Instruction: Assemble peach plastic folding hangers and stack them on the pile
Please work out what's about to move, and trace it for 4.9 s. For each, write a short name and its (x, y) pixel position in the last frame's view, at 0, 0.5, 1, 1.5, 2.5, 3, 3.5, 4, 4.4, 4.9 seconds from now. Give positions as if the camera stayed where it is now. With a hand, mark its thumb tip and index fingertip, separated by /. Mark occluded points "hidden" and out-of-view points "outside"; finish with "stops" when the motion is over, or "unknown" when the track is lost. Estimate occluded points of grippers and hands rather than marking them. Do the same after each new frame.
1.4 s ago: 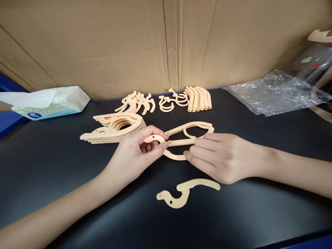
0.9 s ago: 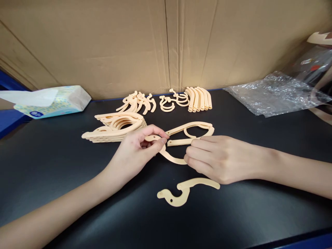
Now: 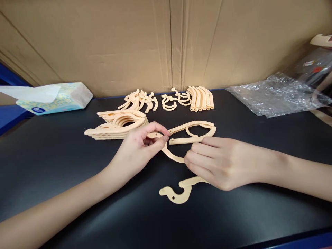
peach hooked hanger extension: (165, 148) (164, 148) (165, 149) (165, 149) (166, 148) (169, 147) (165, 149) (160, 151) (161, 147) (158, 139)
left hand: (170, 136)/(169, 138) (170, 136)/(169, 138) (170, 137)/(170, 140) (171, 136)/(170, 139) (171, 137)/(168, 132) (174, 140)/(167, 128) (172, 137)/(166, 126) (172, 135)/(169, 127) (176, 144)/(172, 134) (168, 139)/(165, 116)
right hand: (190, 166)/(197, 164) (189, 168)/(198, 166) (190, 160)/(193, 162) (191, 154)/(195, 159) (190, 148)/(194, 150) (185, 164)/(191, 160) (185, 176)/(174, 160) (184, 183)/(170, 166) (184, 174)/(177, 158) (188, 142)/(183, 140)

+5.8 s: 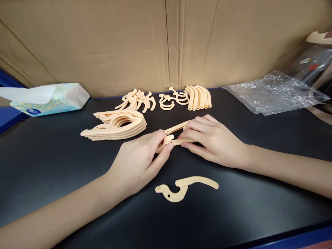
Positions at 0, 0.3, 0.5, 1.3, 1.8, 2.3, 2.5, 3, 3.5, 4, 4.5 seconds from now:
peach hooked hanger extension: (165, 141) (167, 140) (168, 142) (166, 148) (165, 148) (167, 144) (167, 146) (168, 149) (167, 151) (168, 152) (169, 154)
left hand: (171, 144)/(161, 152) (168, 143)/(162, 152) (167, 144)/(163, 152) (176, 152)/(161, 157) (175, 149)/(159, 158) (170, 146)/(163, 156) (171, 147)/(161, 157) (175, 153)/(161, 160) (178, 156)/(161, 159) (177, 157)/(160, 161) (176, 161)/(161, 162)
right hand: (182, 143)/(182, 142) (182, 143)/(182, 142) (183, 144)/(182, 143) (183, 149)/(181, 148) (182, 148)/(185, 146) (184, 145)/(185, 144) (184, 146)/(185, 145) (184, 149)/(187, 148) (184, 149)/(187, 149) (184, 152)/(188, 151) (185, 155)/(190, 152)

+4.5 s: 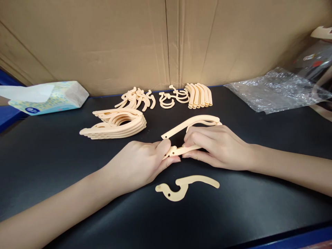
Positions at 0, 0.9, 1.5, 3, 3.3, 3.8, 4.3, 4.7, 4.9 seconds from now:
peach folding hanger body: (191, 129) (190, 130) (188, 139) (192, 129) stops
left hand: (176, 160)/(161, 161) (181, 160)/(164, 158) (178, 158)/(162, 161) (180, 159)/(158, 164) (179, 158)/(160, 163) (177, 155)/(165, 156) (183, 159)/(161, 159) stops

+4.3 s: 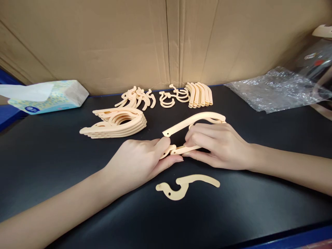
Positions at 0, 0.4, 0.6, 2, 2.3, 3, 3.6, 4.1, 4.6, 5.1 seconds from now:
peach folding hanger body: (193, 127) (194, 127) (194, 127) (192, 130) (193, 130) (190, 137) (192, 140) (191, 138) (193, 141) (192, 141)
peach hooked hanger extension: (167, 151) (168, 152) (168, 151) (166, 155) (167, 156) (166, 158) (165, 158) (165, 162) (158, 166) (156, 165)
left hand: (183, 158)/(161, 158) (182, 158)/(161, 158) (182, 159)/(160, 157) (183, 164)/(162, 156) (181, 161)/(163, 157) (172, 154)/(165, 159) (174, 154)/(166, 155) (177, 158)/(167, 159) (182, 169)/(170, 159) (182, 169)/(172, 160)
right hand: (186, 152)/(190, 149) (186, 152)/(191, 150) (186, 151)/(191, 149) (186, 152)/(192, 150) (185, 151)/(194, 151) (183, 156)/(187, 150) (189, 130)/(189, 135) (186, 133)/(183, 133) stops

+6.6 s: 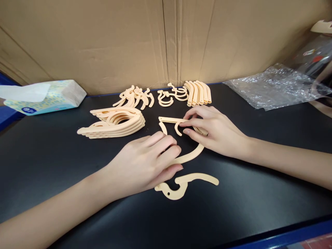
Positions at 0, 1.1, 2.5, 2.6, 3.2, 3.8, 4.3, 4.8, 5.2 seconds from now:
peach folding hanger body: (190, 138) (189, 130) (186, 136) (186, 136) (186, 137) (185, 140) (184, 146) (178, 146) (169, 140)
peach hooked hanger extension: (165, 133) (186, 148) (170, 131) (170, 131) (170, 130) (173, 132) (176, 134) (175, 135) (174, 129)
left hand: (180, 164)/(175, 155) (174, 167)/(183, 168) (171, 148)/(173, 143) (171, 149)/(173, 143) (171, 149)/(174, 140) (171, 148)/(174, 140) (172, 148)/(173, 139) (174, 148)/(171, 137) (172, 147)/(172, 135)
right hand: (186, 130)/(180, 129) (192, 124)/(180, 122) (194, 125)/(181, 130) (194, 125)/(180, 130) (192, 123)/(180, 126) (190, 125)/(181, 127) (188, 128)/(182, 133) (190, 129)/(181, 134) (187, 143)/(177, 146)

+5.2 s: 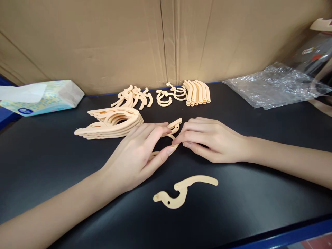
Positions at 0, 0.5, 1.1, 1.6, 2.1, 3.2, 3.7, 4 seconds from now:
peach folding hanger body: (167, 140) (166, 140) (164, 141) (162, 140) (162, 139) (164, 138) (166, 134) (166, 133)
peach hooked hanger extension: (173, 129) (172, 129) (172, 127) (171, 126) (170, 125) stops
peach hooked hanger extension: (183, 189) (183, 189) (183, 189) (183, 189) (180, 190) (190, 179) (201, 131) (201, 117)
left hand: (171, 147)/(170, 135) (172, 147)/(169, 140) (171, 145)/(166, 137) (160, 142)/(166, 136) (159, 142)/(164, 134) (173, 151)/(174, 138) (172, 149)/(182, 137) (171, 148)/(177, 137)
right hand: (186, 143)/(176, 146) (185, 136)/(182, 138) (185, 160)/(180, 155) (191, 220)/(183, 182) (188, 203)/(180, 181) (191, 179)/(199, 179) (192, 135)/(187, 132) (195, 121)/(186, 118)

